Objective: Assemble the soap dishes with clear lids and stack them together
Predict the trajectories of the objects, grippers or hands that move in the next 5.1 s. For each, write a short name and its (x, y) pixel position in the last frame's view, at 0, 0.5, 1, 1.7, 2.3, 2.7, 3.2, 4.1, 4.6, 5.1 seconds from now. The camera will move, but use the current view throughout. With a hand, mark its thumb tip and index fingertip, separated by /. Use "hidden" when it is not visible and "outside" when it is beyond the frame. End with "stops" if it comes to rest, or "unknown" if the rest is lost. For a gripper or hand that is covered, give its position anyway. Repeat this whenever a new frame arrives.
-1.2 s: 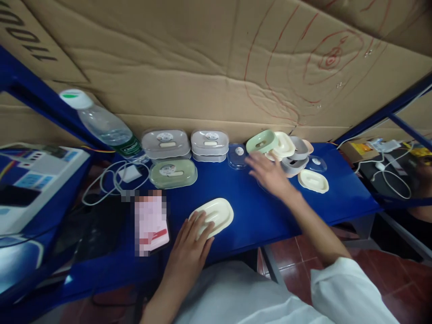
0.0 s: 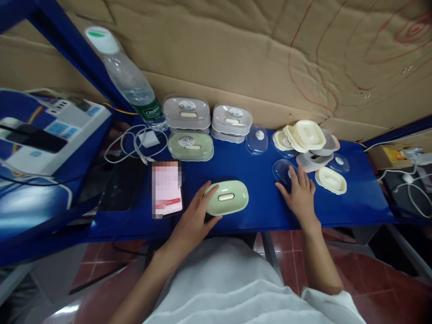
green soap dish tray: (226, 197) (226, 198) (227, 199) (230, 195) (230, 199) (231, 205) (232, 202) (189, 139) stops
clear lid with sticker: (284, 173) (228, 197) (227, 199) (229, 195) (229, 198) (230, 205) (232, 201) (190, 136) stops
small clear lid with sticker: (257, 140) (257, 140) (257, 140) (257, 140) (257, 140) (257, 140) (257, 140) (257, 140) (257, 140) (259, 159)
left hand: (218, 212)/(218, 187) (224, 214)/(210, 178) (224, 216)/(215, 182) (221, 212)/(218, 182) (219, 215)/(220, 186) (226, 225)/(220, 188) (226, 221)/(223, 187) (197, 222)/(199, 205) (206, 222)/(215, 212) (225, 226)/(234, 215)
right hand: (275, 183)/(286, 166) (233, 216)/(224, 202) (236, 216)/(226, 203) (237, 211)/(234, 189) (238, 212)/(229, 199) (239, 218)/(230, 204) (239, 217)/(232, 198) (196, 160)/(193, 130) (252, 169)/(258, 153) (262, 179)/(265, 167)

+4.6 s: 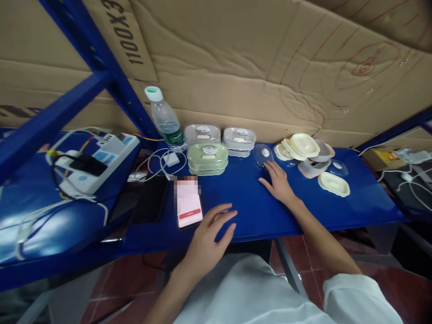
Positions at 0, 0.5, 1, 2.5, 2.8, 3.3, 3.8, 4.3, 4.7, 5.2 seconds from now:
small gray soap dish tray: (323, 151) (323, 151) (323, 151) (323, 151) (323, 151) (313, 148) (321, 147) (268, 177) (263, 181) (257, 188)
small clear lid with sticker: (263, 156) (266, 169) (267, 170) (228, 187) (228, 188) (227, 187) (226, 188) (226, 189) (228, 190) (240, 189)
left hand: (230, 224)/(237, 214) (246, 228)/(252, 218) (209, 211)/(196, 188) (239, 207)/(242, 192) (239, 210)/(242, 195) (239, 209)/(241, 194) (237, 209)/(240, 194) (237, 207)/(238, 193) (236, 201)/(233, 187) (252, 201)/(245, 184)
right hand: (261, 178)/(264, 163) (271, 186)/(272, 175) (272, 187)/(272, 175) (287, 179)/(285, 169) (303, 164)/(303, 157) (313, 155)/(318, 148) (337, 152)/(334, 143) (282, 192)/(277, 184) (271, 197)/(264, 185) (269, 203)/(273, 178)

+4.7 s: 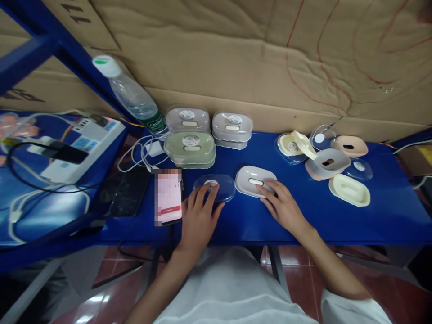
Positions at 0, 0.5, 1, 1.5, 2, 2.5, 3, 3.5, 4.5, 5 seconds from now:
small gray soap dish tray: (256, 181) (246, 190) (245, 196) (244, 169) (234, 160) stops
small clear lid with sticker: (215, 188) (225, 190) (243, 194) (244, 166) (234, 156) stops
cream soap dish base: (304, 145) (304, 145) (304, 145) (304, 145) (300, 143) (253, 200) (240, 207) (230, 213) hidden hidden
gray soap dish tray: (328, 163) (328, 163) (328, 163) (328, 163) (328, 163) (328, 163) (338, 162) (269, 194) (240, 210) (236, 208)
left hand: (220, 202)/(218, 186) (235, 207)/(228, 187) (240, 213)/(246, 192) (234, 215)/(241, 196) (235, 223)/(244, 215) (242, 224)/(249, 210) (226, 221)/(231, 214) (210, 233)/(218, 227) (228, 227)/(237, 213) (224, 225)/(232, 211)
right hand: (263, 200)/(256, 186) (259, 207)/(265, 181) (256, 210)/(252, 192) (256, 185)/(254, 164) (301, 151)/(306, 142) (269, 219)/(260, 204) (325, 177)/(329, 167) (286, 218)/(273, 208) (251, 229)/(245, 217) (279, 171)/(286, 154)

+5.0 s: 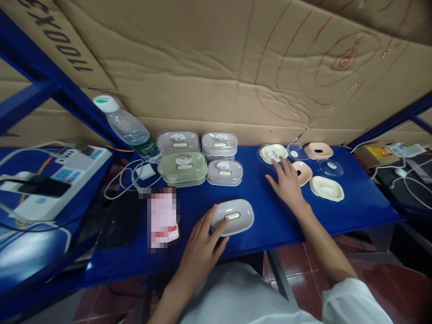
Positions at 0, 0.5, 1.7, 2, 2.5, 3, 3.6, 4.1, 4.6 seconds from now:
gray soap dish tray: (232, 217) (232, 219) (227, 224) (228, 224) (233, 204) (222, 168) (225, 166) stops
clear lid with sticker: (273, 157) (252, 202) (231, 221) (231, 221) (236, 199) (224, 164) stops
cream soap dish base: (274, 152) (274, 152) (274, 152) (274, 152) (274, 152) (274, 152) (274, 152) (270, 160) (259, 217)
peach soap dish tray: (302, 172) (302, 172) (302, 172) (302, 172) (302, 172) (302, 172) (259, 198) (227, 211) (250, 202)
left hand: (223, 236)/(229, 220) (222, 235)/(218, 207) (224, 240)/(219, 210) (224, 240)/(218, 210) (222, 234)/(206, 206) (218, 236)/(221, 218) (243, 231)/(252, 214) (223, 233)/(236, 220) (239, 222)/(253, 214)
right hand: (266, 178)/(269, 162) (257, 216)/(255, 192) (241, 241)/(228, 218) (240, 240)/(227, 220) (246, 219)/(238, 203) (233, 182)/(232, 153) (278, 214)/(268, 201) (271, 174)/(266, 165) (272, 205)/(273, 184)

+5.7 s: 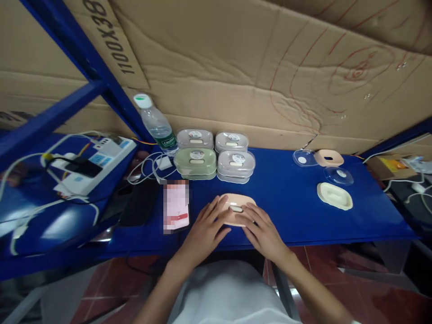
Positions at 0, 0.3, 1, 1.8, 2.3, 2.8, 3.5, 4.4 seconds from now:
peach soap dish tray: (236, 209) (236, 208) (233, 209) (229, 216) (234, 220) (236, 217) (200, 133) (195, 131)
clear lid with sticker: (305, 157) (305, 157) (298, 167) (268, 200) (237, 217) (238, 215) (202, 127) (196, 127)
left hand: (227, 226)/(235, 210) (227, 222)/(234, 209) (223, 224)/(230, 213) (221, 233)/(226, 223) (229, 238)/(217, 206) (229, 238)/(222, 208) (202, 222)/(197, 205) (232, 250)/(241, 247)
right hand: (246, 228)/(237, 217) (246, 224)/(237, 214) (282, 178)/(288, 175) (279, 210)/(285, 191) (248, 234)/(244, 217) (246, 231)/(238, 217) (208, 145)/(205, 124) (311, 196)/(320, 186)

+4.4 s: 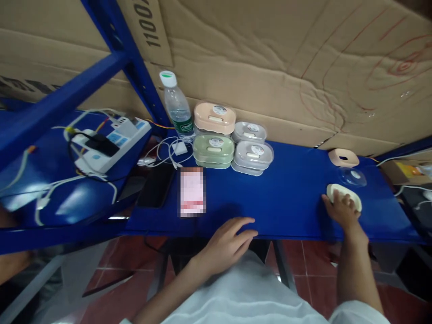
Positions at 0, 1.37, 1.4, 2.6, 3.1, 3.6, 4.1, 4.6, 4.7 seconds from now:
small cream soap dish base: (344, 196) (248, 204) (248, 206) hidden hidden hidden hidden hidden hidden
small peach soap dish tray: (344, 157) (277, 184) (275, 185) (247, 203) (247, 203) (242, 206) (245, 206) (256, 128) (251, 127)
small clear lid with sticker: (352, 177) (352, 177) (352, 177) (335, 186) (277, 193) (244, 210) (247, 208) (259, 125) (256, 124)
left hand: (249, 238)/(257, 236) (247, 223)/(253, 212) (245, 222)/(252, 210) (240, 224)/(243, 200) (240, 220)/(233, 189) (240, 225)/(236, 191) (242, 224)/(236, 191) (246, 236)/(253, 214) (245, 241)/(254, 219)
right hand: (324, 194)/(334, 185) (280, 201)/(280, 180) (281, 201)/(280, 182) (319, 184)/(328, 178) (278, 208)/(276, 190) (254, 227)/(240, 218) (254, 227)/(242, 219) (259, 143)/(258, 120) (256, 141)/(257, 117)

